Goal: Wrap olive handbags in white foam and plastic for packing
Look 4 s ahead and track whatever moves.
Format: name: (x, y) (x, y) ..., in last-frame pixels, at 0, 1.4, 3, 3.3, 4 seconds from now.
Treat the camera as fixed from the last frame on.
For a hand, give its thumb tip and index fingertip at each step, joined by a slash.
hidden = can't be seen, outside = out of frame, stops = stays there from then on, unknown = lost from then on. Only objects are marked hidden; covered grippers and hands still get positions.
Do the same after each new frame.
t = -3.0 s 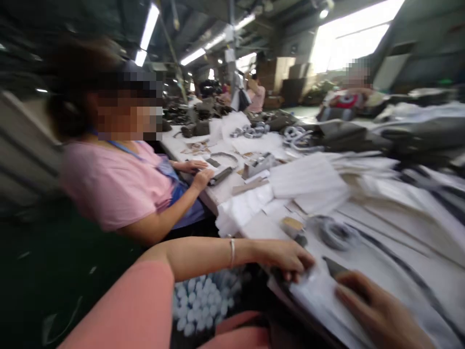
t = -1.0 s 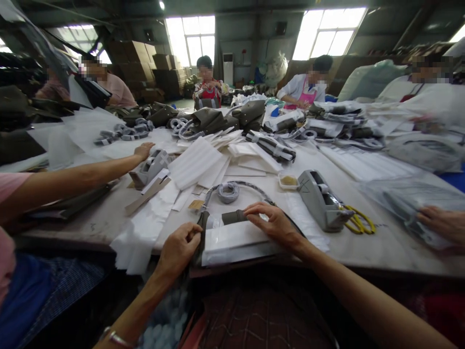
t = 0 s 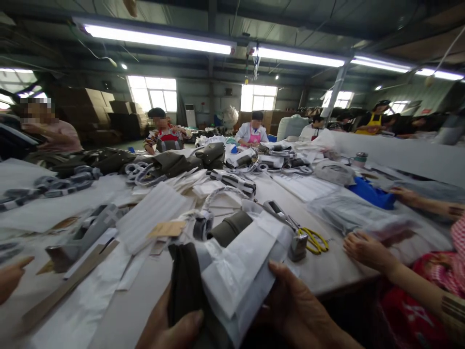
foam-wrapped olive handbag: (229, 271) (277, 192) stops
taped foam-wrapped olive handbag: (234, 182) (224, 179) (347, 227) stops
olive handbag with gold clasp: (167, 165) (167, 165) (167, 165) (171, 164) (211, 140)
right hand: (271, 261)/(260, 263) (229, 186)/(227, 173) (194, 161)/(189, 159) (157, 181)/(152, 178) (204, 94)/(203, 100)

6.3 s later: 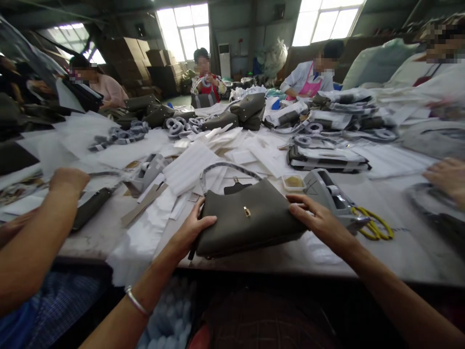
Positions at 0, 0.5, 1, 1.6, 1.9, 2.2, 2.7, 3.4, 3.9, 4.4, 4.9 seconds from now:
olive handbag with gold clasp: (247, 218) (241, 222) (241, 220) (246, 224) (244, 223) (243, 221) (215, 209) (217, 213) (282, 215) (246, 220) (246, 217)
white foam sheet: (189, 167) (189, 167) (189, 167) (189, 167) (189, 167) (189, 167) (187, 169) (188, 170) (231, 219) (241, 219) (236, 222)
left hand: (215, 215)/(207, 199) (243, 255)/(250, 225) (235, 246)/(251, 230) (261, 259)/(258, 228) (255, 234)/(258, 224) (255, 233)/(256, 223) (154, 226)/(163, 200) (170, 227)/(176, 205) (250, 248)/(257, 233) (240, 252)/(246, 238) (238, 257)/(244, 246)
right hand: (288, 208)/(284, 201) (268, 252)/(252, 216) (262, 239)/(247, 221) (248, 172)/(245, 167) (261, 165)/(263, 156) (224, 163)/(216, 153) (204, 176)/(204, 178) (203, 141)/(206, 144) (252, 241)/(241, 239) (255, 246)/(249, 243) (241, 228)/(241, 222)

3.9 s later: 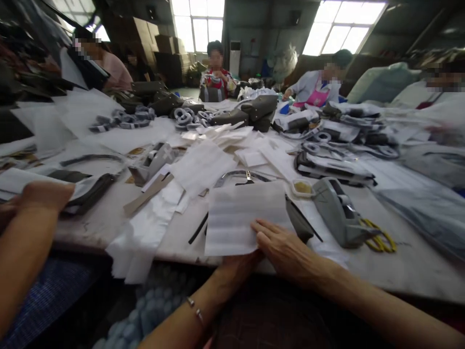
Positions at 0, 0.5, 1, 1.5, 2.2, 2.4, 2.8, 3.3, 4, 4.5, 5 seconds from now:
olive handbag with gold clasp: (291, 218) (255, 219) (255, 217) (252, 214) stops
white foam sheet: (246, 217) (255, 218) (248, 220) (254, 209) (253, 219) (250, 215) (251, 219) (252, 224) (253, 219) stops
left hand: (259, 248)/(266, 233) (250, 251)/(257, 237) (248, 255)/(254, 245) (254, 223)/(258, 220) (247, 218)/(249, 215) unknown
right hand: (266, 241)/(254, 238) (268, 246)/(261, 243) (253, 227)/(252, 220) (258, 224)/(254, 211) (255, 208)/(254, 210) (257, 209)/(254, 210) (258, 207)/(254, 207) (258, 208)/(251, 206) (264, 206)/(252, 203) unknown

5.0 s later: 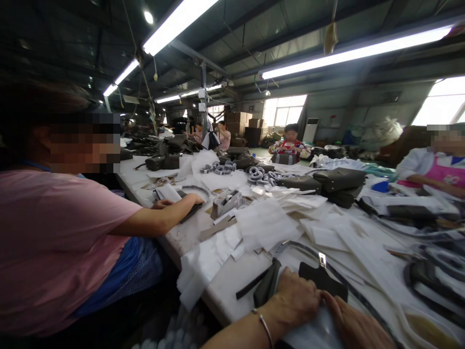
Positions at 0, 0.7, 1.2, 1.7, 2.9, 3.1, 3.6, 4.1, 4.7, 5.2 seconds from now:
olive handbag with gold clasp: (316, 308) (318, 305) (328, 324) (329, 332) (328, 330) (328, 330) (325, 326) (329, 338) (331, 337) (330, 329)
white foam sheet: (320, 325) (319, 324) (332, 347) outside (341, 348) (341, 348) (344, 345) outside (326, 326) (326, 326)
left hand: (320, 296)/(312, 298) (319, 293)/(314, 289) (323, 321)/(314, 315) (317, 326)/(312, 321) outside outside outside outside outside outside
right hand: (344, 325)/(322, 302) (333, 288)/(351, 273) (348, 289)/(336, 302) (323, 309)/(327, 310) (321, 307)/(322, 304) (320, 308)/(322, 304) (321, 308)/(323, 305) (325, 321)/(321, 310) outside outside

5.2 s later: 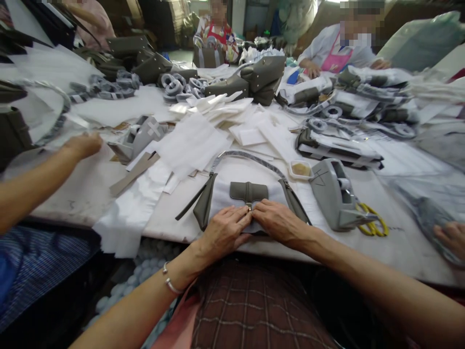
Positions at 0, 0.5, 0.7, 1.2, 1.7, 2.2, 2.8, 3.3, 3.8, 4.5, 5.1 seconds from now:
narrow white foam strip: hidden hidden hidden (275, 135) (275, 135) (273, 131) (252, 210) (251, 209) (256, 211) (250, 212) (252, 216)
left hand: (250, 236)/(255, 215) (249, 234)/(254, 217) (248, 231)/(254, 218) (248, 230)/(253, 217) (250, 231)/(258, 219) (250, 230)/(258, 217) (246, 233)/(255, 225) (246, 234)/(254, 228) (259, 230)/(260, 202) (249, 236)/(255, 218) (156, 287)/(162, 275)
right hand: (255, 219)/(254, 223) (252, 210)/(249, 215) (252, 209)/(251, 214) (247, 210)/(247, 209) (260, 164)/(259, 166) (278, 138)/(275, 129) (263, 220)/(248, 207) (252, 220)/(240, 206) (247, 227)/(245, 209) (256, 231)/(249, 215) (259, 229)/(248, 211)

